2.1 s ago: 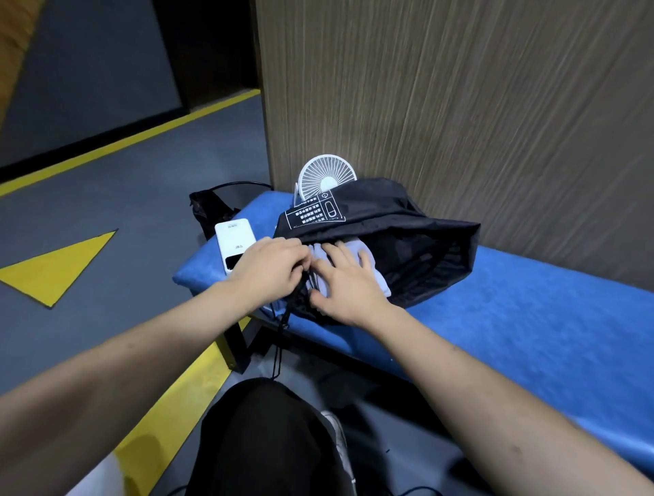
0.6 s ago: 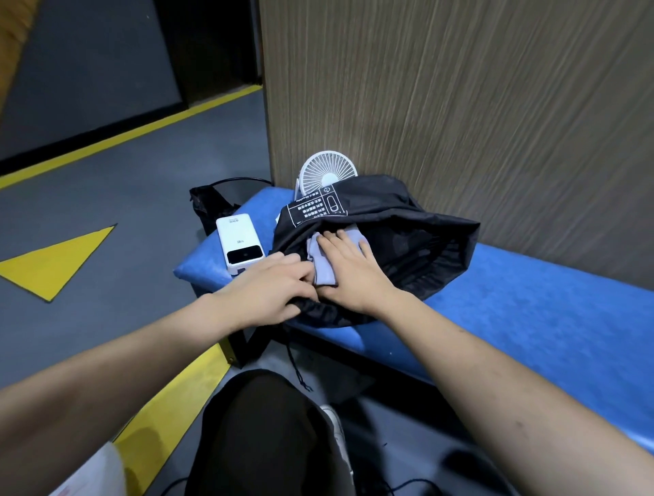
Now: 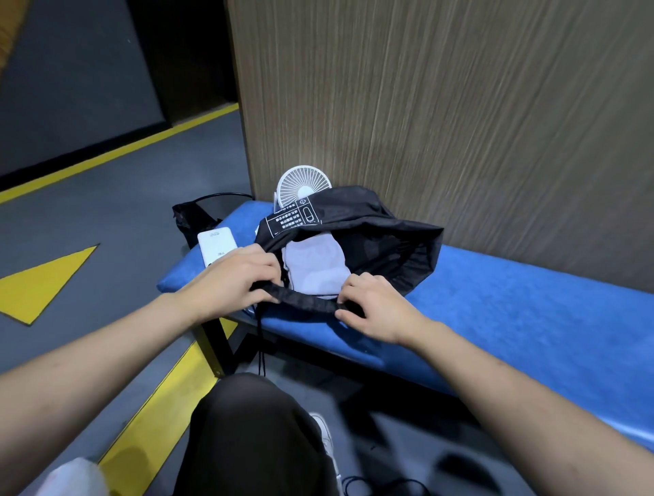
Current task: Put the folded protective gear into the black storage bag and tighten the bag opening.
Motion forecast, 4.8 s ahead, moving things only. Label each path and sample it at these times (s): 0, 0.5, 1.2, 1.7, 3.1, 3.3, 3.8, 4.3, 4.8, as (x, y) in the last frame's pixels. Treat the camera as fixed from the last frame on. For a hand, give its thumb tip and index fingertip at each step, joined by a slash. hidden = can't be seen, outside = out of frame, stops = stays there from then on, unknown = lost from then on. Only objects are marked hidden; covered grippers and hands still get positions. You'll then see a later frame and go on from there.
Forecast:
left hand: (279, 300)/(276, 293) (272, 307)/(260, 293) (253, 258)/(253, 237) (244, 282)/(244, 266) (267, 293)/(261, 295) (256, 273)/(264, 282) (250, 247)/(246, 261) (209, 235)/(204, 255) (205, 238)/(203, 254)
right hand: (338, 311)/(344, 306) (395, 297)/(412, 294) (423, 252)/(439, 238) (411, 259)/(421, 243) (317, 297)/(307, 294) (317, 289)/(309, 285) (277, 299)/(287, 245) (248, 260)/(266, 251) (262, 272)/(282, 262)

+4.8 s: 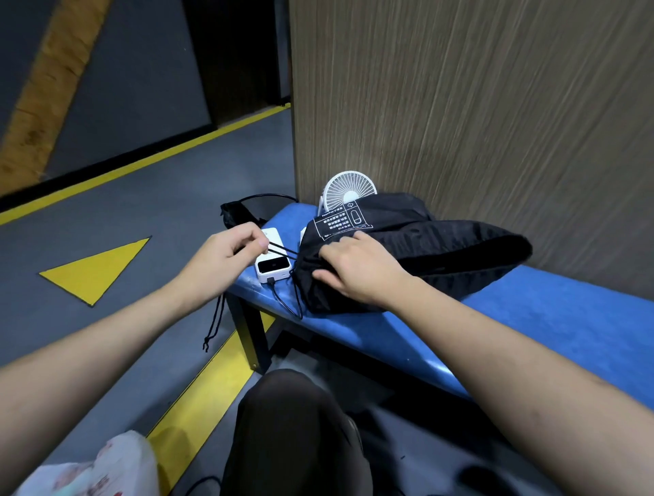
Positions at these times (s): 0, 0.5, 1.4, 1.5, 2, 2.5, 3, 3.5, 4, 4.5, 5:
black drawstring storage bag: (399, 252) (397, 251) (402, 251) (403, 252) (389, 253) (382, 252) (380, 253) (383, 259) (391, 263) (398, 262) (403, 264)
left hand: (265, 238)/(262, 253) (267, 251)/(266, 261) (319, 241)/(318, 251) (321, 242)/(314, 251) (279, 235)/(263, 248) (226, 227)/(212, 244) (248, 239)/(238, 256) (358, 259)/(354, 238) (413, 248)/(393, 253) (360, 234)/(355, 240) (369, 274)/(363, 254)
right hand: (312, 273)/(330, 265) (319, 257)/(325, 249) (323, 257)/(331, 252) (318, 255)/(329, 254) (349, 244)/(363, 245) (412, 233)/(422, 238) (414, 233)/(423, 238) (397, 237)/(408, 241) (410, 245)/(421, 251) (434, 247)/(443, 258) (432, 243)/(444, 251)

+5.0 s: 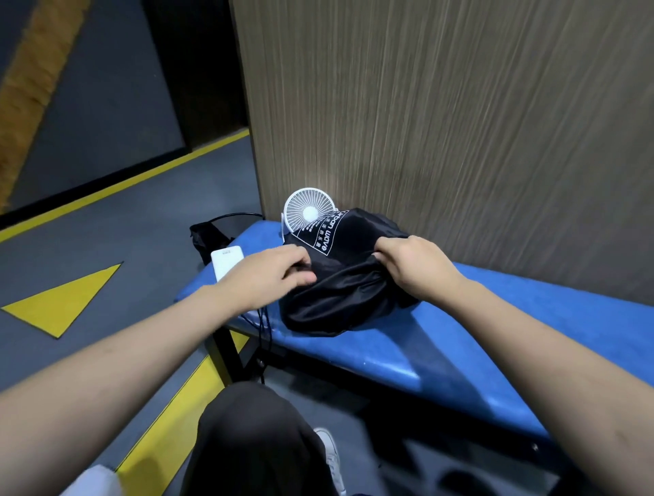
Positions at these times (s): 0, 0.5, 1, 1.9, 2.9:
black drawstring storage bag: (349, 272) (389, 300) (379, 297) (462, 283) outside
left hand: (317, 284)/(313, 265) (375, 274)/(373, 264) (340, 288)/(335, 256) (433, 247)/(438, 237) outside
right hand: (374, 251)/(386, 257) (373, 219)/(383, 216) (401, 326)/(417, 252) (513, 294)/(503, 254) outside

